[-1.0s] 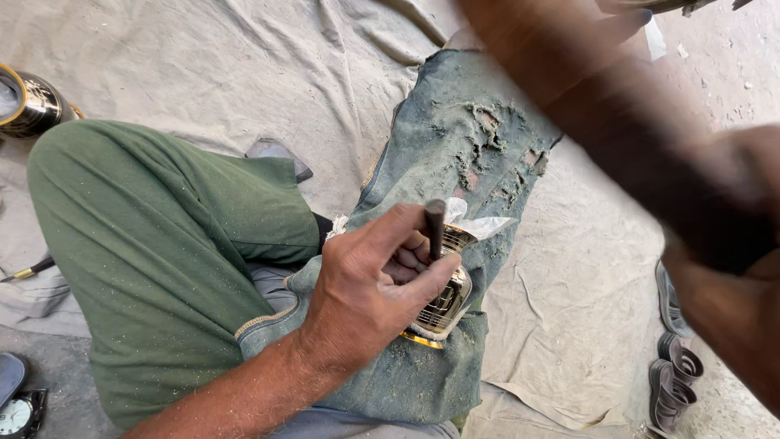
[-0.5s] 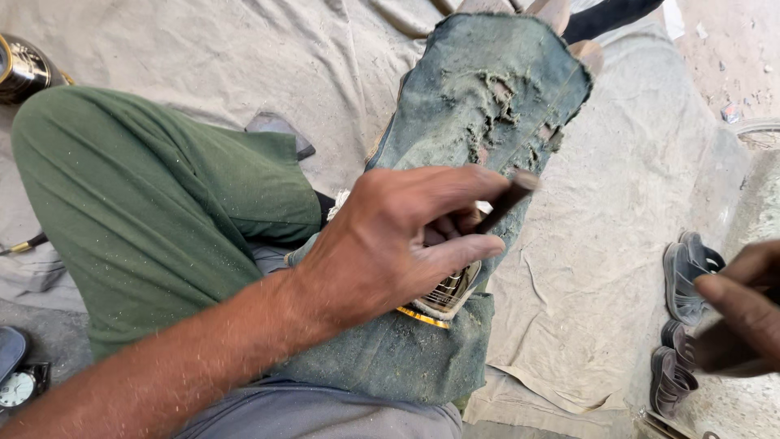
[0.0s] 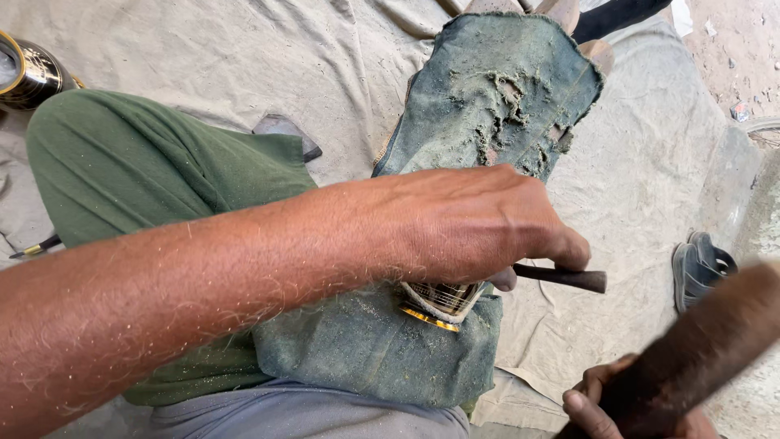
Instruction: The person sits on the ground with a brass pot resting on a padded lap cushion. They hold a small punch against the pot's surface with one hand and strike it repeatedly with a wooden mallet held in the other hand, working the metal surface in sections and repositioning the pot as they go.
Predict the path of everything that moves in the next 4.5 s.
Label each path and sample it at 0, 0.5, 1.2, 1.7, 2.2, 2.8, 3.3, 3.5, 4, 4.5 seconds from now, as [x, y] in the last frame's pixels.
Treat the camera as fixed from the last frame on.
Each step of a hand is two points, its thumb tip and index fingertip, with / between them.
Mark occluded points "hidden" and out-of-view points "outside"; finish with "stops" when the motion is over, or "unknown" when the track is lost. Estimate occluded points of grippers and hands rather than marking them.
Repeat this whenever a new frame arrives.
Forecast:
small dark metal punch: [551, 276] [551, 295] [547, 277] [504, 219] [485, 220] [459, 228] [436, 216] [433, 222] [423, 239] [175, 227]
flat wooden mallet: [682, 363] [650, 397] [710, 372] [675, 232] [714, 159] [651, 200] [662, 139] [669, 94] [537, 190] [663, 252]
left hand: [514, 284]/[584, 267] [519, 294]/[571, 296] [523, 277]/[555, 280] [496, 259]/[511, 208] [483, 262]/[485, 210] [469, 258]/[455, 213] [459, 248]/[433, 230] [461, 252]/[429, 239] [457, 256]/[428, 251] [199, 247]/[177, 219]
right hand: [567, 392]/[607, 385] [581, 397]/[604, 412] [621, 393]/[647, 392] [678, 277]/[699, 277] [722, 243]/[751, 264] [715, 182]/[742, 181] [723, 170]/[743, 154] [720, 163]/[737, 134] [684, 210]/[633, 125] [580, 284]/[621, 249]

